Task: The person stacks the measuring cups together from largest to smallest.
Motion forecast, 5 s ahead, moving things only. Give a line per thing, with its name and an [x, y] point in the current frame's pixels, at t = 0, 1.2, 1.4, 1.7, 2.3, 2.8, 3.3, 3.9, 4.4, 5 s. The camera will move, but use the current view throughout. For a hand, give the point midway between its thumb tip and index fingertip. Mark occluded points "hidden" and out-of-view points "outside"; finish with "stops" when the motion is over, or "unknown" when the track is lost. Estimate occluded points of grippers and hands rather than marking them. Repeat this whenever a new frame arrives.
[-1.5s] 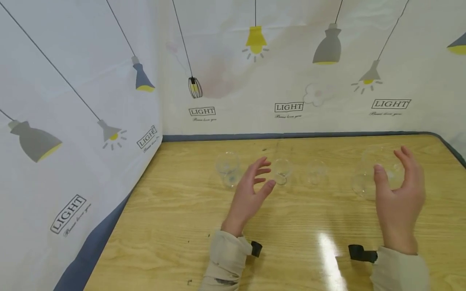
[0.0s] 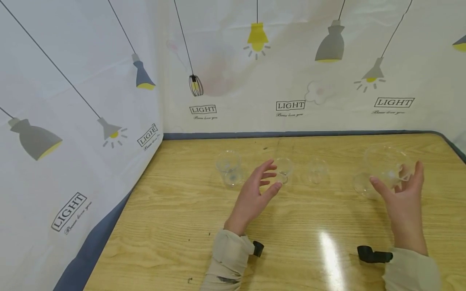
large clear plastic measuring cup: [380, 171] [377, 172] [375, 172] [373, 174] [371, 176] [363, 179] [351, 182] [333, 185] [320, 186] [302, 191]
left hand: [276, 171] [284, 181] [284, 181] [284, 182] [285, 182] [285, 183] [287, 186] stops
right hand: [389, 170] [381, 170] [377, 170] [378, 170] [372, 170] [364, 173] [351, 176] [335, 178] [321, 180] [303, 185]

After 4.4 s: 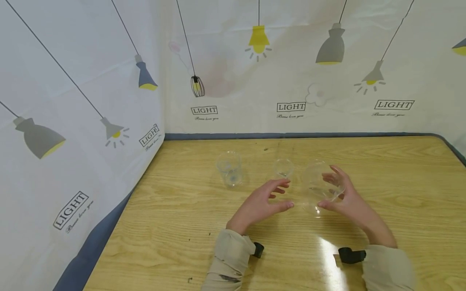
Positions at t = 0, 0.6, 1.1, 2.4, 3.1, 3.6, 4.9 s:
large clear plastic measuring cup: [320, 187] [303, 191] [295, 194] [290, 195] stops
left hand: [289, 189] [287, 187] [281, 185] [274, 179] [252, 168] [243, 167] [237, 167]
right hand: [321, 181] [303, 186] [296, 188] [291, 191] stops

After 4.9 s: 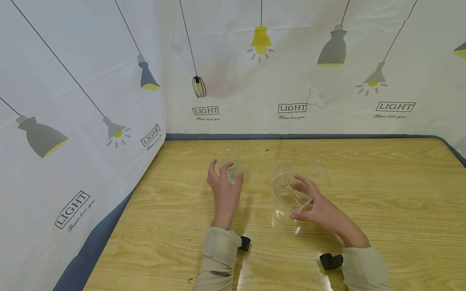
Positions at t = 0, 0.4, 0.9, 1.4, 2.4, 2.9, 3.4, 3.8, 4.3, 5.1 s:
medium clear plastic measuring cup: [231, 167] [232, 168] [236, 171] [237, 174] [237, 175] stops

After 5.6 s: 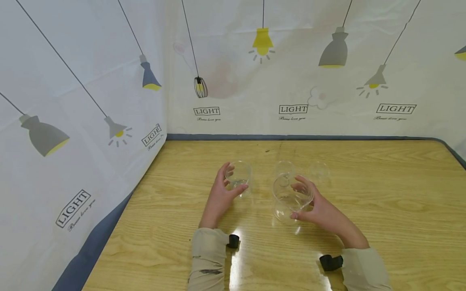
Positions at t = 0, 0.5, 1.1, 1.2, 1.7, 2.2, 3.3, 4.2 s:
medium clear plastic measuring cup: [239, 179] [240, 178] [239, 178] [239, 177] [239, 176] [240, 175] [245, 170] [251, 168]
left hand: [238, 171] [239, 171] [240, 171] [240, 171] [239, 169] [240, 168] [245, 163] [249, 161]

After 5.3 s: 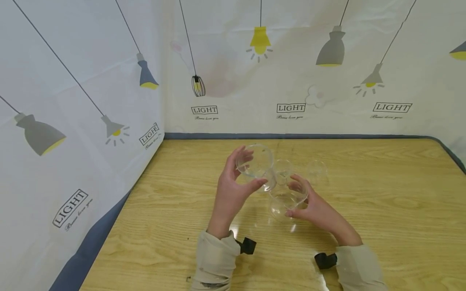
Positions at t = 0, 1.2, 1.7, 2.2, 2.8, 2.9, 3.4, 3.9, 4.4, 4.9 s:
medium clear plastic measuring cup: [256, 167] [271, 171] [278, 175] [281, 178] [284, 182] [285, 182] [285, 184] [286, 185] [286, 188] [286, 190]
left hand: [256, 161] [269, 166] [275, 168] [279, 172] [283, 177] [284, 177] unknown

